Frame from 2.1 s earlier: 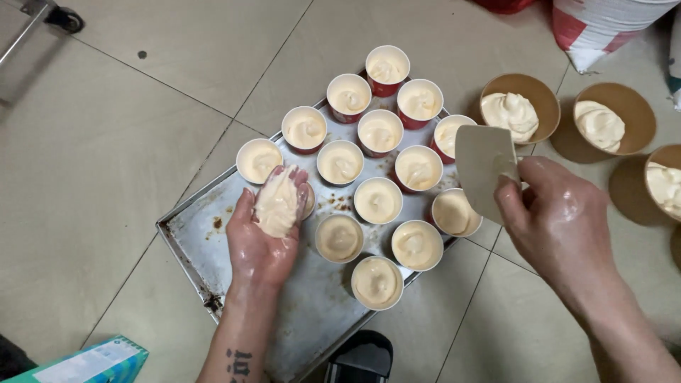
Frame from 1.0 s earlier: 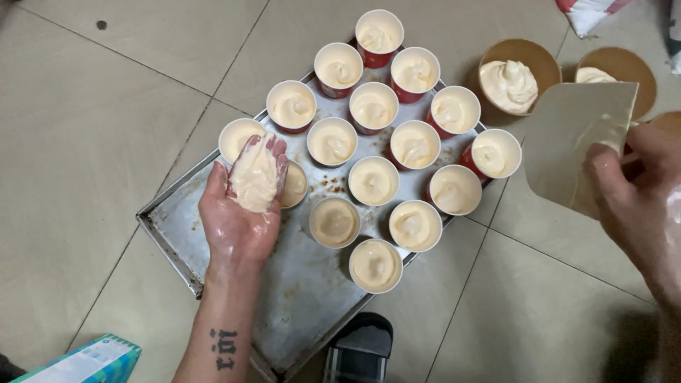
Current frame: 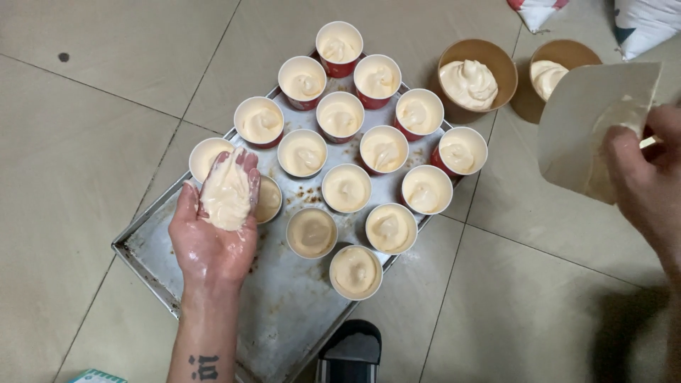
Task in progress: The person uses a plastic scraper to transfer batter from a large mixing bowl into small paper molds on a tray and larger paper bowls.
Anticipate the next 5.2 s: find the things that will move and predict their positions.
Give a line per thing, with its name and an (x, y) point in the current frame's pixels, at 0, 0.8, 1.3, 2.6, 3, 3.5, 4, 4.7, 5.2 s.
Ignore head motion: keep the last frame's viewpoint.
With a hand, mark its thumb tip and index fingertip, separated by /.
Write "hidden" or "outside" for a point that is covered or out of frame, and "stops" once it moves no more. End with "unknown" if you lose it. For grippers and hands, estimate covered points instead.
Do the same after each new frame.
white plastic dough scraper: (596, 130) (490, 75) (443, 18) (392, 27) (414, 20) (386, 70) (386, 47) (271, 128) (234, 133)
left hand: (189, 185)/(227, 154) (149, 180)/(185, 149) (230, 36)/(267, 12) (246, 35)/(274, 20) (263, 26)/(293, 19) (317, 44)/(339, 76) (269, 115)/(307, 105) (124, 135)/(167, 101) (174, 138)/(221, 105)
right hand: (624, 127)/(623, 124) (522, 67)/(540, 80) (468, 27)/(483, 38) (406, 8)/(406, 17) outside/(425, 13) (397, 45)/(393, 51) (403, 27)/(396, 37) (298, 138)/(293, 132) (266, 152)/(269, 152)

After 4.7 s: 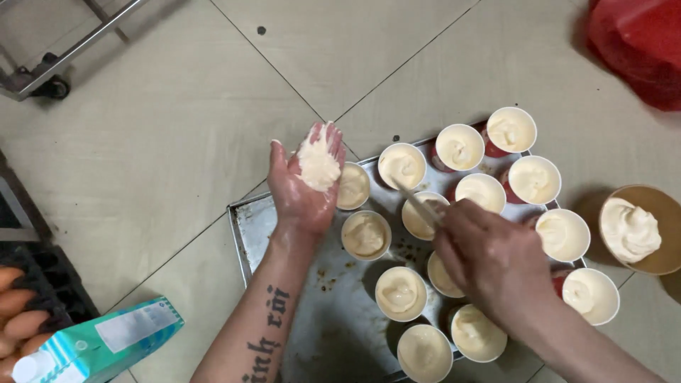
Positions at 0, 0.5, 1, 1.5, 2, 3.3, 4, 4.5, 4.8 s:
white plastic dough scraper: (421, 206) (377, 190) (423, 172) (446, 171) (517, 212) outside (676, 343) outside outside
left hand: (276, 143)/(321, 124) (314, 162)/(364, 145) (279, 151)/(323, 138) (336, 139)/(360, 140) (462, 159)/(474, 191) outside (638, 320)/(606, 350) outside outside/(678, 380)
right hand: (446, 230)/(442, 221) (400, 222)/(402, 222) (441, 161)/(435, 168) (461, 155)/(461, 162) (540, 186)/(543, 187) outside outside (644, 376)/(617, 338) outside

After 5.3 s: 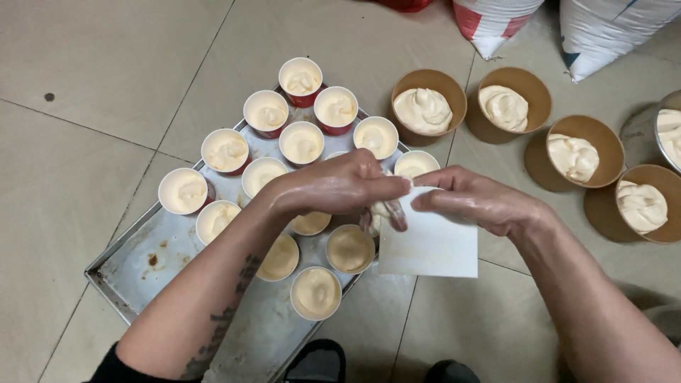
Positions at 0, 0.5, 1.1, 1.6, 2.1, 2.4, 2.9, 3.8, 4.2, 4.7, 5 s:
white plastic dough scraper: (429, 234) (426, 177) (405, 219) (400, 311) (421, 203) (443, 166) (449, 143) (378, 187) (313, 206) (342, 199) (361, 210)
left hand: (413, 190)/(363, 216) (384, 130)/(375, 191) (381, 217)/(374, 255) (365, 245)/(338, 279) (338, 234)/(362, 245) (157, 201)/(205, 181) (127, 207)/(178, 182) (244, 183)/(280, 171) (269, 181)/(305, 175) (224, 178)/(254, 167) (293, 156)/(312, 166)
right hand: (428, 200)/(415, 202) (449, 140)/(437, 135) (408, 183)/(426, 155) (405, 276)/(397, 293) (438, 196)/(429, 202) (462, 167)/(463, 154) (463, 144)/(462, 137) (396, 195)/(397, 192) (333, 233)/(335, 229) (349, 190)/(350, 198) (371, 184)/(366, 202)

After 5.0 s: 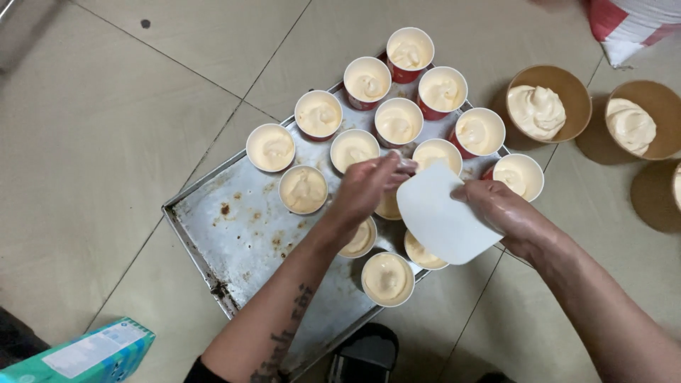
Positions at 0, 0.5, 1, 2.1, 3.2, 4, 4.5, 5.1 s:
white plastic dough scraper: (445, 215) (521, 210) outside outside outside outside (607, 377) outside
left hand: (398, 149)/(408, 161) (503, 205)/(507, 234) outside outside outside outside (620, 371)/(620, 365) outside
right hand: (465, 190)/(450, 207) (545, 202)/(524, 206) outside outside outside outside outside outside

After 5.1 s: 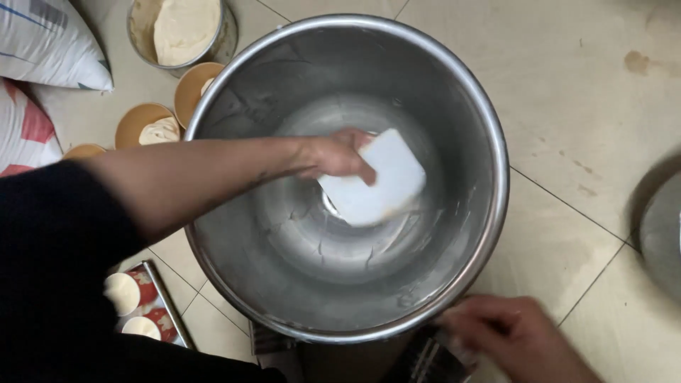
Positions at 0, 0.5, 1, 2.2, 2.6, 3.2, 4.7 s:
white plastic dough scraper: (375, 179) (377, 257) (348, 180) (380, 228) (413, 281) (383, 239) (99, 131)
large steel mixing bowl: (346, 179) (333, 191) (340, 193) (326, 204) (339, 219) (319, 214) (641, 81)
left hand: (367, 181)/(388, 165) (376, 261)/(388, 236) (340, 184)/(344, 156) (373, 227)/(373, 204) (405, 270)/(423, 231) (378, 241)/(380, 214) (87, 134)/(88, 118)
right hand: (454, 325)/(438, 332) (462, 323)/(461, 354) (505, 292)/(483, 318) (489, 276)/(491, 319) outside (470, 307)/(482, 355) outside

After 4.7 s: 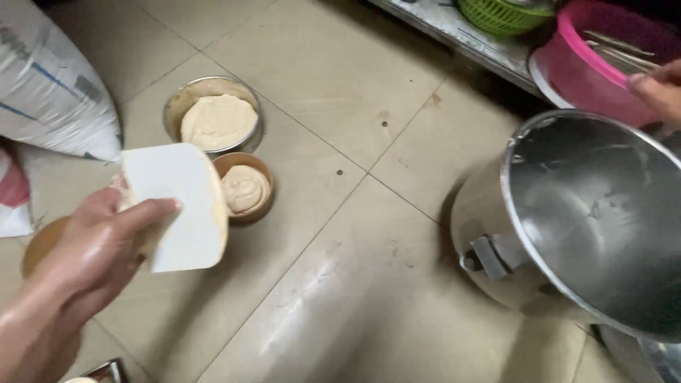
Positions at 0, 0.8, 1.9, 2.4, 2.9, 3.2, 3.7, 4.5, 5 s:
white plastic dough scraper: (176, 207) (179, 201) (233, 192) (205, 160) (200, 189) (240, 210) (180, 148) (211, 157) (218, 225)
left hand: (170, 209)/(168, 195) (174, 190)/(162, 178) (171, 168)/(188, 187) (136, 170)/(172, 175) (154, 173)/(182, 203) (175, 184)/(189, 223) (98, 157)/(145, 169) (170, 180)/(202, 200) (166, 187)/(175, 224)
right hand: (632, 77)/(638, 80) (197, 164)/(202, 164) (246, 167)/(256, 169) (217, 140)/(250, 142) (212, 140)/(220, 152) (240, 169)/(245, 179) (216, 121)/(216, 126) (226, 130)/(230, 130) (230, 196)/(229, 195)

